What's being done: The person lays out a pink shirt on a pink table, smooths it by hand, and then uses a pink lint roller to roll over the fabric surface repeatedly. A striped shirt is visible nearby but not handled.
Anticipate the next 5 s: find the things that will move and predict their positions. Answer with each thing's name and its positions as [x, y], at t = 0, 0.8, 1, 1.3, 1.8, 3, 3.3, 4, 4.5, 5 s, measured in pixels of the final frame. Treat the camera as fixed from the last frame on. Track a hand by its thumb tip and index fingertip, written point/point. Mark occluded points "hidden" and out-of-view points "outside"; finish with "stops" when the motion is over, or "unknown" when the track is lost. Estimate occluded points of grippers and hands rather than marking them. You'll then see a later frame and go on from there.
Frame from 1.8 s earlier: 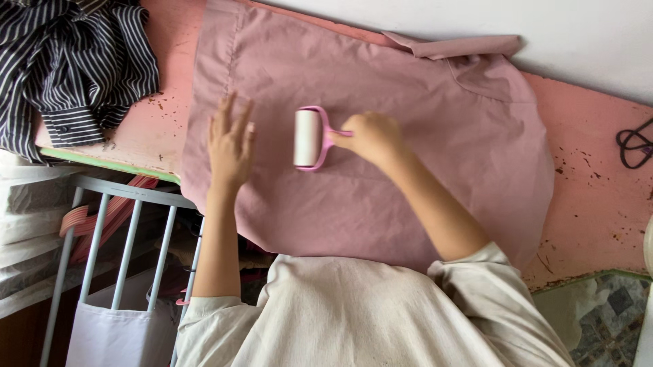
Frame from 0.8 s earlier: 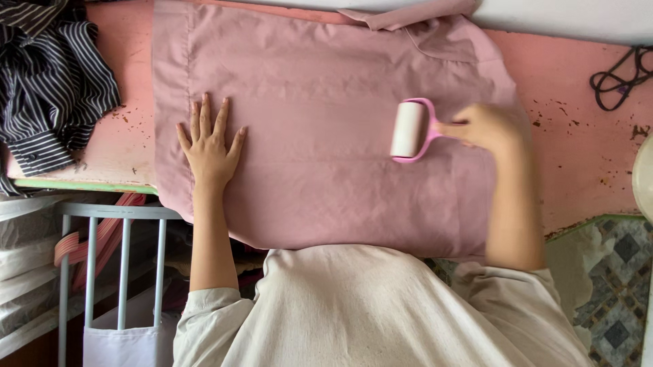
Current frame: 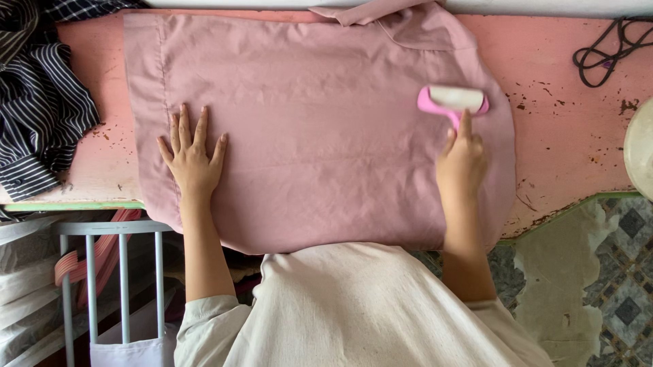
pink lint roller: [454, 105] [455, 104] [457, 62] [457, 111] [454, 74] [429, 74] [413, 144] [393, 94] [363, 39] [377, 118]
left hand: [226, 138]/[204, 110] [225, 139]/[203, 111] [225, 139]/[203, 111] [225, 139]/[204, 111] [226, 140]/[203, 112] [225, 140]/[202, 111] [226, 140]/[203, 111] [176, 139]/[142, 115] [150, 147]/[118, 124] [152, 144]/[135, 153]
right hand: [450, 129]/[466, 110] [455, 135]/[469, 106] [454, 100]/[471, 65] [461, 137]/[472, 113] [454, 110]/[468, 76] [426, 106]/[438, 76] [423, 164]/[425, 137] [399, 120]/[403, 91] [365, 73]/[372, 38] [385, 139]/[387, 108]

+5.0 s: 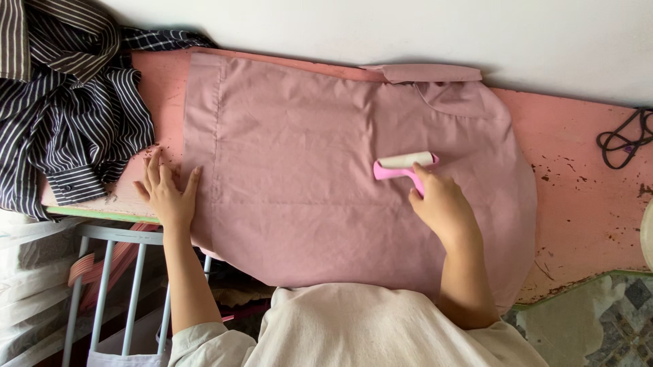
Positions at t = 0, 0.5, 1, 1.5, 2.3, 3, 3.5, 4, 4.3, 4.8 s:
pink lint roller: [406, 167] [393, 122] [404, 166] [231, 149] [197, 161] [233, 123] [244, 128] [216, 71] [259, 123] [244, 80]
left hand: [197, 168]/[180, 175] [186, 167]/[176, 173] [186, 168]/[177, 175] [179, 168]/[173, 176] [177, 172]/[171, 165] [182, 171]/[173, 158] [180, 171]/[171, 158] [178, 170]/[170, 157] [175, 172]/[168, 158] [226, 129]/[214, 103]
right hand: [412, 187]/[415, 159] [397, 155]/[404, 124] [440, 179]/[422, 165] [270, 162]/[242, 144] [236, 180]/[207, 160] [248, 146]/[243, 122] [253, 145]/[252, 136] [230, 99]/[228, 70] [271, 136]/[271, 128] [268, 114]/[258, 84]

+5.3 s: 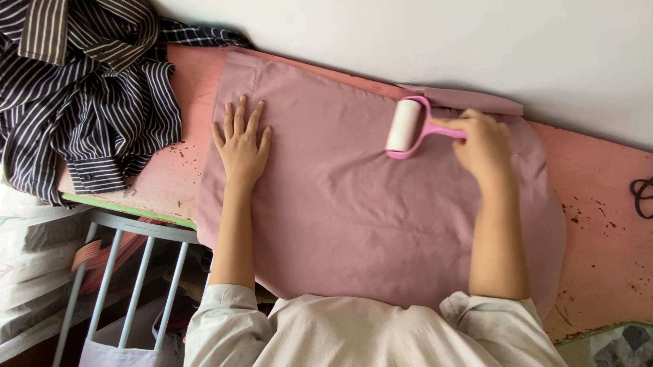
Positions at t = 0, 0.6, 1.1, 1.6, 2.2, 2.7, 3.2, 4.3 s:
pink lint roller: [411, 126] [340, 113] [437, 130] [274, 108] [378, 130] [293, 151] [345, 171] [427, 195]
left hand: [269, 130]/[260, 103] [261, 128]/[252, 102] [255, 131]/[245, 104] [220, 160]/[209, 133] [219, 159]/[213, 135] [218, 158]/[213, 135] [219, 159]/[215, 135] [308, 181]/[301, 154]
right hand: [455, 139]/[432, 121] [390, 125]/[369, 109] [485, 138]/[464, 125] [322, 123]/[292, 107] [422, 138]/[398, 122] [337, 159]/[307, 146] [380, 173]/[346, 166] [472, 206]/[447, 190]

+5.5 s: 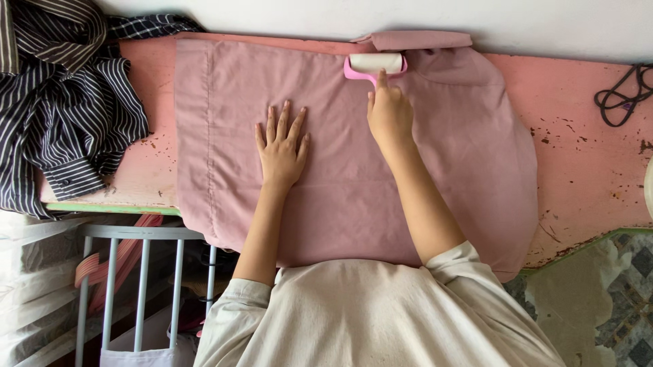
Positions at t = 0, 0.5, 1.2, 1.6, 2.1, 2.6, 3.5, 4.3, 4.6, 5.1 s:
pink lint roller: [375, 69] [401, 164] [430, 159] [457, 107] [469, 171] [480, 101] [489, 161] [457, 144] [465, 117] [476, 77]
pink shirt: [355, 154] [355, 154] [355, 154] [355, 154] [355, 154] [355, 154] [356, 163] [358, 167] [364, 156] [370, 137]
left hand: [306, 136]/[302, 108] [306, 137]/[302, 108] [306, 136]/[301, 109] [305, 137]/[300, 110] [305, 136]/[300, 110] [304, 138]/[301, 112] [290, 145]/[292, 138] [253, 182]/[220, 155] [262, 150]/[230, 123] [264, 109]/[238, 84]
right hand: [370, 97]/[383, 72] [408, 176]/[412, 169] [439, 172]/[441, 165] [457, 128]/[466, 109] [481, 184]/[483, 173] [478, 126]/[491, 103] [492, 193]/[502, 164] [462, 172]/[472, 163] [469, 143]/[478, 134] [480, 104]/[487, 104]

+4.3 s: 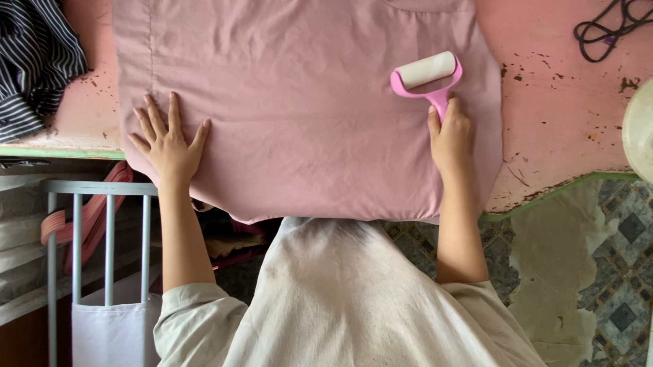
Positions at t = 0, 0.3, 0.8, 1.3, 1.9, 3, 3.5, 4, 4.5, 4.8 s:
pink lint roller: [428, 77] [439, 48] [453, 1] [425, 79] [231, 86] [215, 93] [393, 80] [308, 73] [470, 107] [432, 95]
pink shirt: [309, 94] [319, 84] [328, 66] [335, 76] stops
left hand: [210, 125]/[171, 95] [217, 88]/[178, 57] [217, 42]/[184, 10] [152, 84]/[141, 59] [147, 89]/[140, 65] [153, 88]/[142, 69] [156, 85]/[144, 67] [208, 93]/[190, 72] [334, 110]/[323, 78] [335, 110]/[324, 76]
right hand: [432, 109]/[443, 99] [441, 78]/[452, 67] [458, 34]/[465, 35] [450, 84]/[455, 97] [245, 86]/[280, 88] [232, 95]/[265, 104] [404, 80]/[435, 86] [327, 75]/[347, 93] [480, 108]/[507, 122] [456, 95]/[469, 120]

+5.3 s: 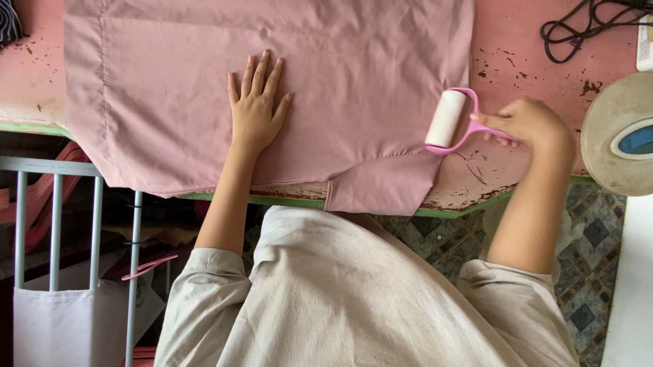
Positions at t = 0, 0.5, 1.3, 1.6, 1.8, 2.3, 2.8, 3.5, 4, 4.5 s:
pink lint roller: [455, 120] [350, 118] [361, 119] [252, 102] [283, 106] [250, 112] [191, 115] [205, 119] [371, 136] [312, 135]
left hand: [289, 96]/[277, 59] [290, 95]/[279, 60] [152, 120]/[128, 95] [136, 117]/[116, 99] [128, 110]/[109, 90] [117, 103]/[114, 76] [115, 104]/[111, 75] [113, 98]/[111, 72] [106, 98]/[101, 73] [261, 130]/[250, 97]
right hand: [469, 120]/[488, 139] [367, 117]/[391, 132] [377, 116]/[398, 135] [270, 100]/[298, 122] [294, 103]/[323, 121] [259, 108]/[294, 120] [201, 110]/[234, 127] [220, 117]/[253, 137] [381, 136]/[405, 152] [331, 133]/[357, 147]

